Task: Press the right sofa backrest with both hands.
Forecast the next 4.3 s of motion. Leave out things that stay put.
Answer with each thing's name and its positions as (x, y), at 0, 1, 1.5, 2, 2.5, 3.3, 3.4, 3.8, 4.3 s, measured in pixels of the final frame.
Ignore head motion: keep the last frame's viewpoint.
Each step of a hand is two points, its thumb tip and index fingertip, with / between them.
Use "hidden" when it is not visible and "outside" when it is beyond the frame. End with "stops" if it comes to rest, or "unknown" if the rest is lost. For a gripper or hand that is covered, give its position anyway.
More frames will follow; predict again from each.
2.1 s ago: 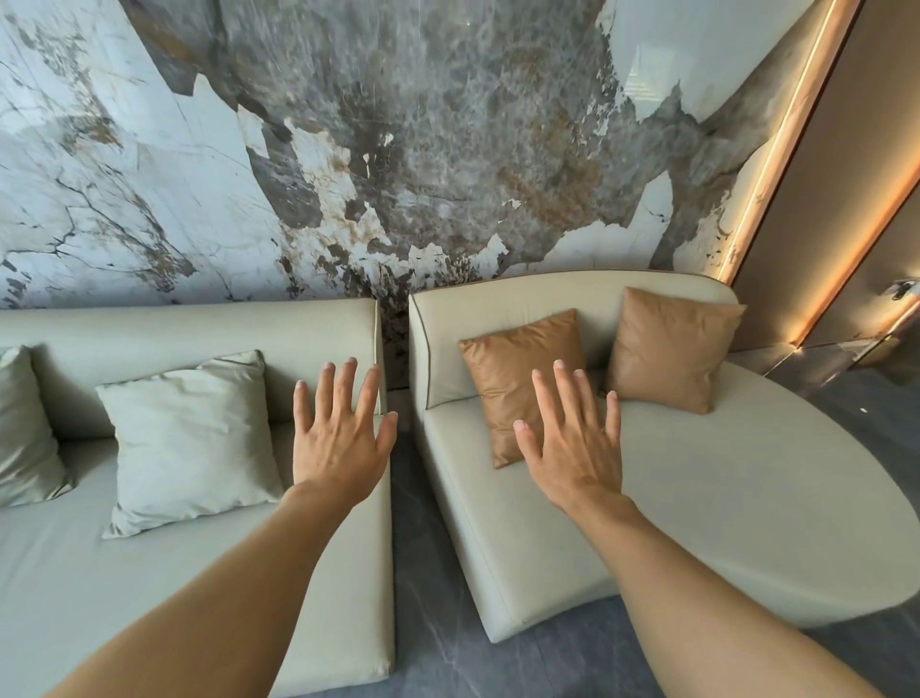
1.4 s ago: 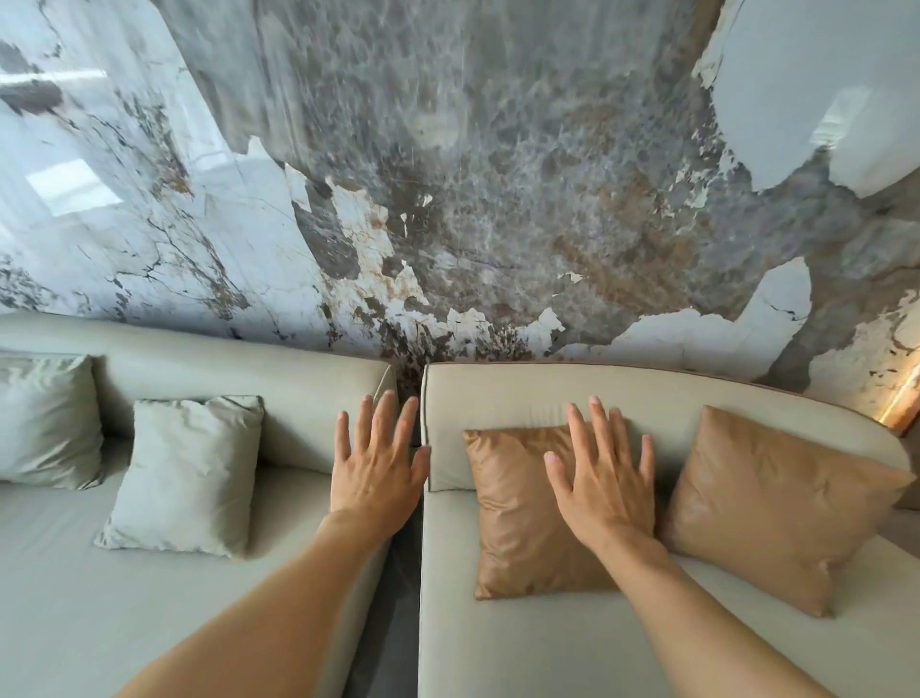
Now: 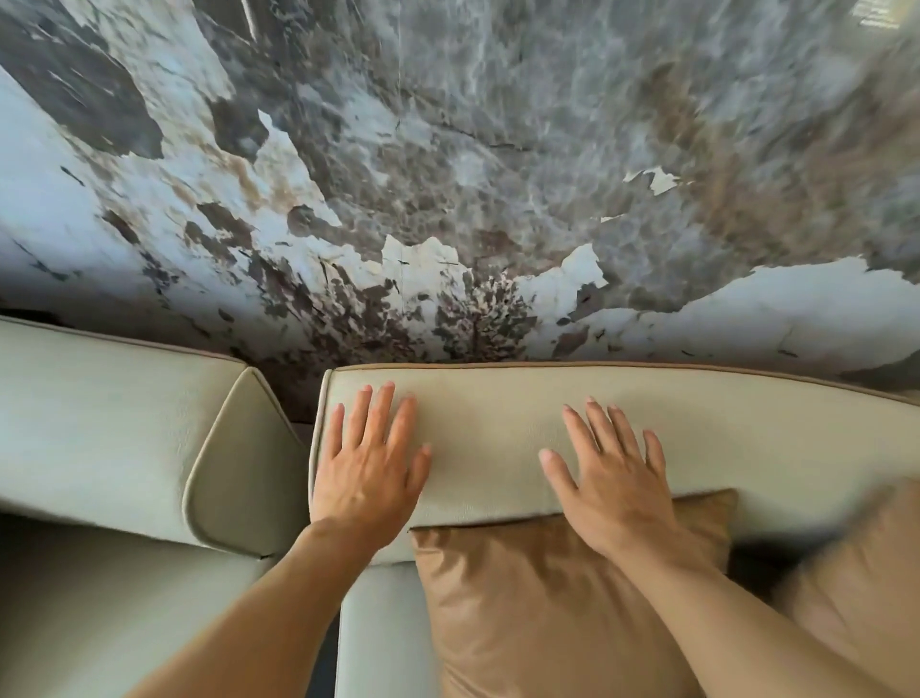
cream rounded chaise sofa section: (719, 461) (663, 421) (666, 395) (672, 367) (677, 372) (745, 476) stops
left hand: (424, 440)/(406, 394) (443, 384)/(427, 345) (455, 342)/(441, 308) (468, 308)/(457, 276) (466, 310)/(456, 279) (399, 339)/(390, 284) (361, 316)/(353, 278) outside/(120, 140) unknown
right hand: (552, 444)/(568, 396) (562, 392)/(585, 357) (566, 356)/(590, 328) (572, 326)/(596, 301) (571, 326)/(595, 302) (559, 367)/(596, 322) (554, 360)/(604, 306) (587, 322)/(714, 180) unknown

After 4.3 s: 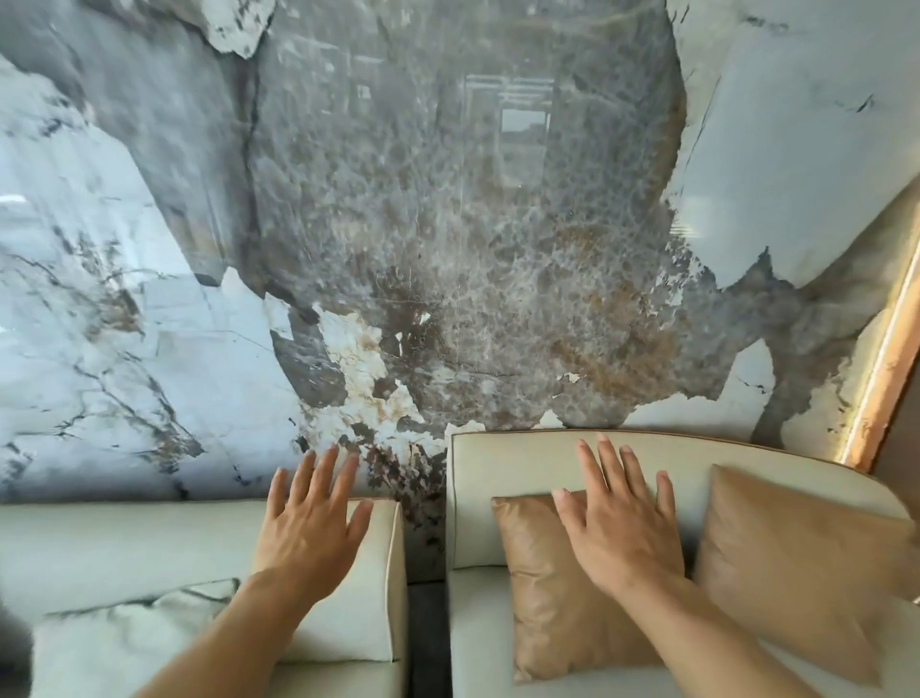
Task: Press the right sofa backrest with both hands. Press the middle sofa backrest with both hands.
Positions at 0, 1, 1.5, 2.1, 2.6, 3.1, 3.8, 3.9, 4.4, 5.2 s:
cream sofa section with curved armrest: (158, 568) (158, 568) (158, 568) (158, 568) (176, 517) (181, 506) (187, 518) (189, 520) (180, 544) (37, 668)
left hand: (362, 497)/(346, 444) (17, 534)/(61, 472) (129, 533)/(139, 496) (223, 537)/(225, 509) (237, 527)/(232, 505) (247, 508)/(240, 487) (259, 483)/(250, 466) (261, 481)/(252, 463) (261, 481)/(252, 464) (181, 508)/(177, 482)
right hand: (562, 488)/(584, 438) (263, 512)/(313, 460) (262, 528)/(298, 488) (286, 538)/(309, 506) (300, 535)/(321, 506) (309, 510)/(327, 485) (319, 480)/(333, 457) (319, 476)/(333, 454) (318, 477)/(332, 454) (275, 488)/(292, 462)

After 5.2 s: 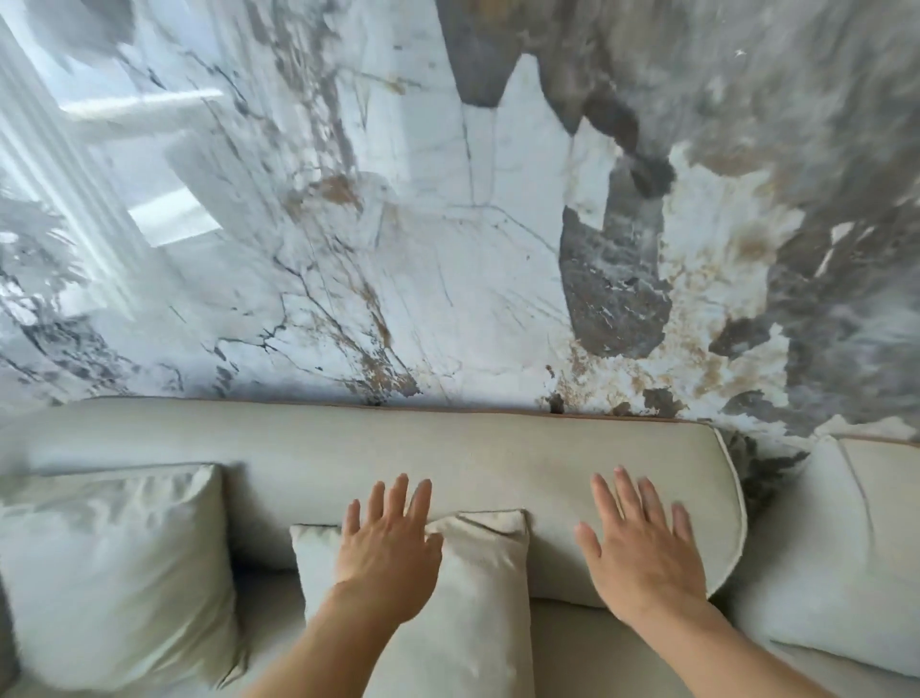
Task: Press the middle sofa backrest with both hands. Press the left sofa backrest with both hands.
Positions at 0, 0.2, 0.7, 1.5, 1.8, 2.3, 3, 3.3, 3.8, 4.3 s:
cream sofa section with curved armrest: (266, 583) (266, 583) (266, 583) (266, 583) (266, 583) (266, 583) (266, 583) (266, 583) (236, 467) (240, 450)
left hand: (428, 521)/(415, 466) (323, 542)/(312, 468) outside outside outside outside outside/(8, 434) (40, 453)/(61, 418) (90, 455)/(94, 417) (111, 432)/(115, 397)
right hand: (580, 513)/(595, 462) (536, 522)/(561, 450) outside/(2, 495) outside outside outside (52, 475)/(115, 441) (106, 451)/(151, 419) (155, 450)/(185, 418) (174, 433)/(201, 402)

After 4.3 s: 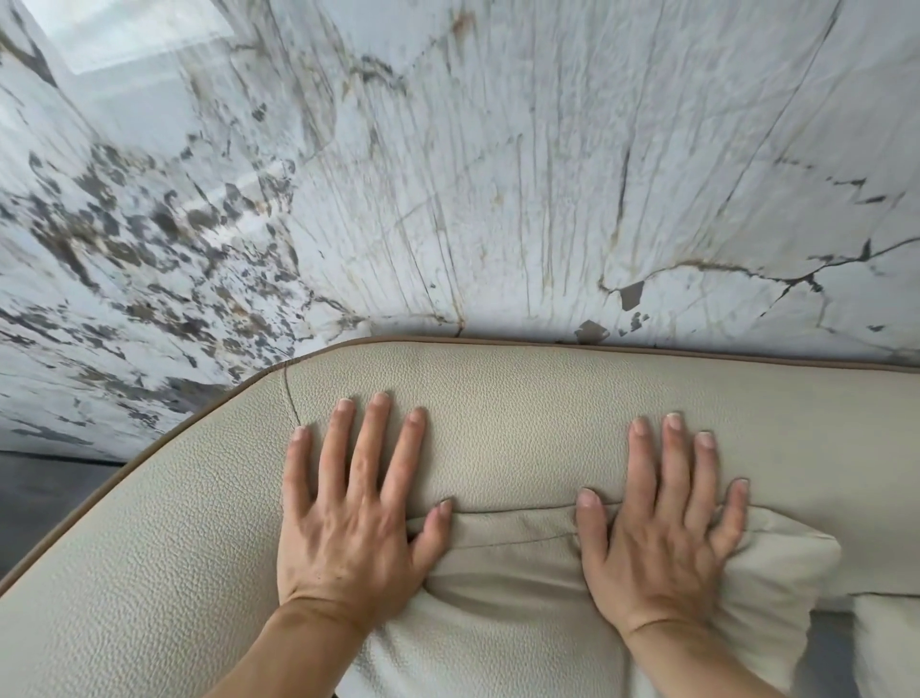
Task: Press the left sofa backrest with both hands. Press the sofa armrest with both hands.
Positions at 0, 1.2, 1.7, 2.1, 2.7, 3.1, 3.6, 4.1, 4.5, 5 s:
cream sofa section with curved armrest: (532, 453) outside stops
left hand: (438, 496)/(405, 410) (413, 559)/(385, 470) unknown
right hand: (590, 486)/(648, 417) (612, 481)/(634, 413) outside unknown

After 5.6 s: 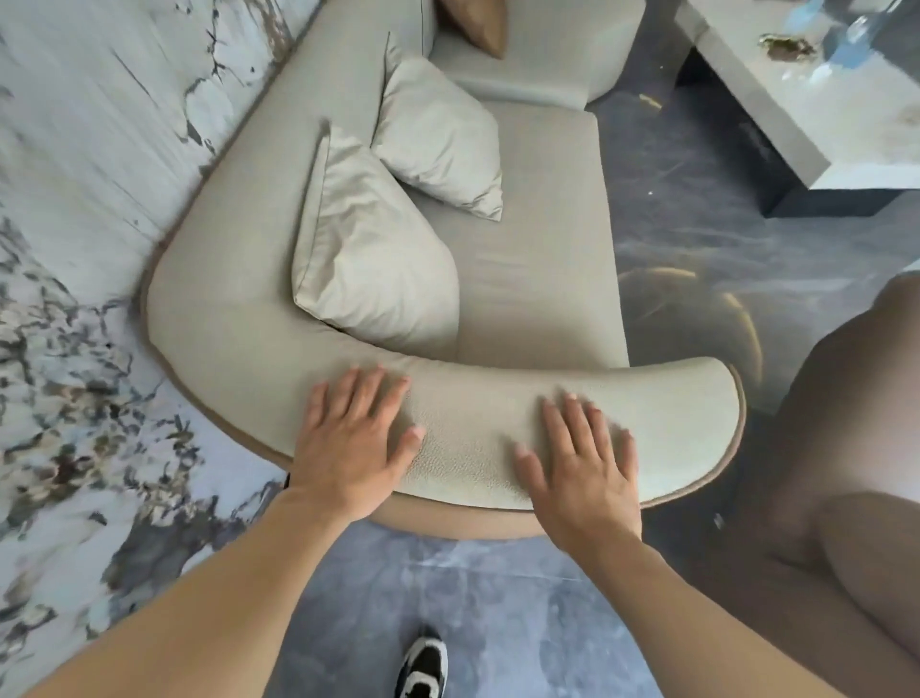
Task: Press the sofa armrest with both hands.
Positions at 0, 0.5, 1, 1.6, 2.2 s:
cream sofa section with curved armrest: (467, 288) (466, 300) (469, 284) (470, 259) (471, 263)
left hand: (416, 423)/(401, 372) (417, 422)/(404, 374) (427, 384)/(413, 342) (431, 332)/(420, 295) (431, 334)/(417, 296)
right hand: (526, 443)/(551, 392) (521, 441)/(549, 401) (526, 404)/(553, 367) (525, 349)/(552, 317) (524, 350)/(549, 318)

